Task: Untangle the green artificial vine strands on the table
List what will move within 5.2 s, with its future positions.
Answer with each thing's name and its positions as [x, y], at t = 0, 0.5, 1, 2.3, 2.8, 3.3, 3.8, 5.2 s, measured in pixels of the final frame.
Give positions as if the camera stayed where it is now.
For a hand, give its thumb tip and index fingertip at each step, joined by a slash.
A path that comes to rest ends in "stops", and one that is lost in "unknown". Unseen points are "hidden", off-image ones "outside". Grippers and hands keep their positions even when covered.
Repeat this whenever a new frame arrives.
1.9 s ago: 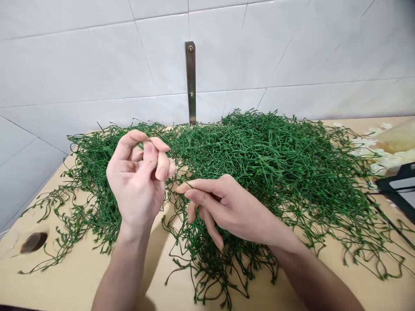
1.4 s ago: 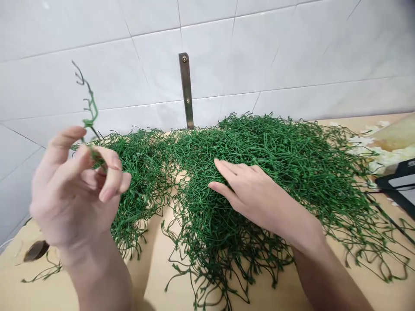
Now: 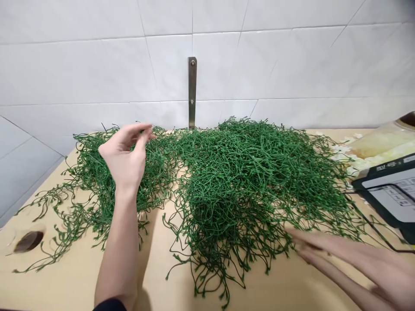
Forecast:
green artificial vine sprig: [149, 136] [188, 151] hidden hidden hidden hidden hidden hidden
tangled green artificial vine strand: hidden hidden hidden hidden hidden [204, 161] [207, 164] [201, 201]
left hand: [151, 132]/[153, 126] [184, 143]/[181, 136] [150, 173]/[153, 161] [145, 163]/[144, 159] [155, 158]/[155, 134] [204, 164]/[203, 153] [202, 164]/[208, 159] [199, 204]/[198, 205]

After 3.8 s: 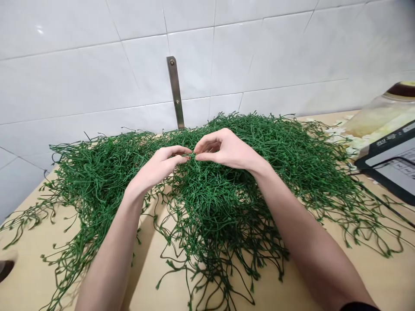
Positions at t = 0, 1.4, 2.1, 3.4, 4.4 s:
tangled green artificial vine strand: [193, 156] [190, 199] [188, 200] [187, 206] [186, 205]
left hand: [187, 158]/[195, 153] [189, 203]/[189, 205] [188, 203]/[186, 201] [188, 211]/[193, 205] [183, 207]/[191, 211]
right hand: [196, 160]/[194, 157] [197, 195]/[193, 200] [194, 202]/[188, 204] [195, 208]/[200, 212] [192, 204]/[193, 211]

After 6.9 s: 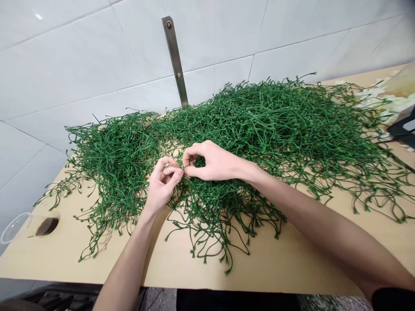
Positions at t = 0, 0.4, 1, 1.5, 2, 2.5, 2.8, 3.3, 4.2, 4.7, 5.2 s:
left hand: [183, 170]/[176, 167] [187, 171]/[184, 177] [189, 172]/[184, 179] [174, 163]/[175, 167] [178, 166]/[177, 167] [181, 167]/[179, 168] [182, 167]/[179, 169] [180, 166]/[178, 170] [182, 168]/[185, 175] [185, 169]/[186, 176] [183, 169]/[182, 176]
right hand: [187, 170]/[187, 173] [188, 173]/[198, 180] [189, 176]/[200, 177] [187, 164]/[186, 169] [187, 167]/[182, 169] [184, 170]/[182, 169] [184, 170]/[184, 171] [188, 164]/[180, 158] [180, 167]/[189, 173] [183, 169]/[191, 176] [192, 166]/[193, 177]

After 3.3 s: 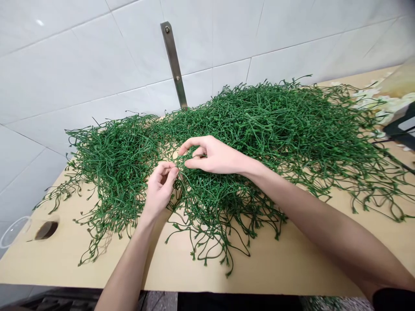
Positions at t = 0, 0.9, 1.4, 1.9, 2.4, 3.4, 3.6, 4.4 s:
tangled green artificial vine strand: [180, 166] [180, 169] [183, 172] [182, 175] [178, 167] [186, 173] [186, 173] [179, 168]
left hand: [180, 168]/[178, 171] [182, 170]/[184, 177] [185, 171]/[186, 178] [183, 171]/[182, 178] [175, 166]/[176, 171] [182, 173]/[187, 179] [185, 174]/[186, 184] [173, 165]/[175, 179]
right hand: [187, 166]/[179, 160] [180, 169]/[189, 175] [183, 171]/[190, 178] [192, 168]/[193, 179] [189, 161]/[185, 161] [188, 176]/[200, 178] [187, 176]/[201, 177] [188, 167]/[186, 171]

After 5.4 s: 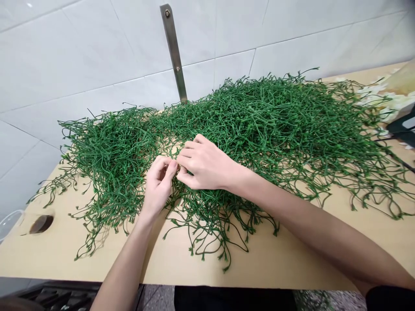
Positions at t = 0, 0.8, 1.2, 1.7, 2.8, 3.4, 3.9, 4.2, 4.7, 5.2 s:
tangled green artificial vine strand: [177, 165] [177, 165] [166, 158] [174, 157] [182, 160] [186, 160] [185, 160] [184, 161] [176, 168] [174, 161]
left hand: [177, 162]/[177, 172] [183, 165]/[174, 181] [159, 155]/[166, 164] unknown
right hand: [178, 168]/[183, 170] [178, 167]/[183, 171] [188, 154]/[183, 157] [184, 156]/[182, 162] [182, 169]/[193, 172] [182, 168]/[194, 175] [182, 170]/[189, 175] [183, 170]/[189, 174] [190, 164]/[183, 175] [178, 161]/[181, 167]

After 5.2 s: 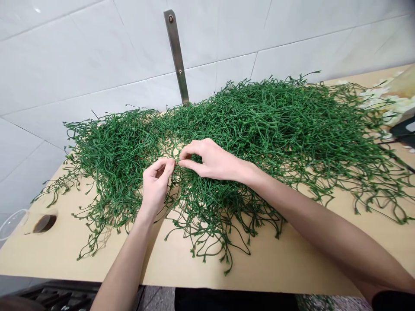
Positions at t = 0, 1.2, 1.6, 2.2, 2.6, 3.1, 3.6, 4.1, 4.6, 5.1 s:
tangled green artificial vine strand: [176, 162] [178, 166] [177, 165] [176, 163] [179, 166] [179, 168] [182, 170] [187, 166] [181, 165] [175, 164]
left hand: [175, 161]/[176, 166] [181, 165]/[179, 176] [176, 162]/[175, 173] [179, 164]/[173, 166] [180, 165]/[176, 165] [182, 166]/[179, 175] [182, 166]/[180, 173] [182, 169]/[181, 177] [181, 167]/[180, 176] [174, 162]/[174, 167]
right hand: [180, 163]/[183, 168] [184, 168]/[188, 177] [193, 157]/[186, 169] [183, 172]/[181, 175] [181, 179]/[179, 173] [181, 180]/[182, 170] [180, 175]/[191, 180] [179, 172]/[196, 173] [183, 174]/[193, 177] [181, 164]/[176, 168]

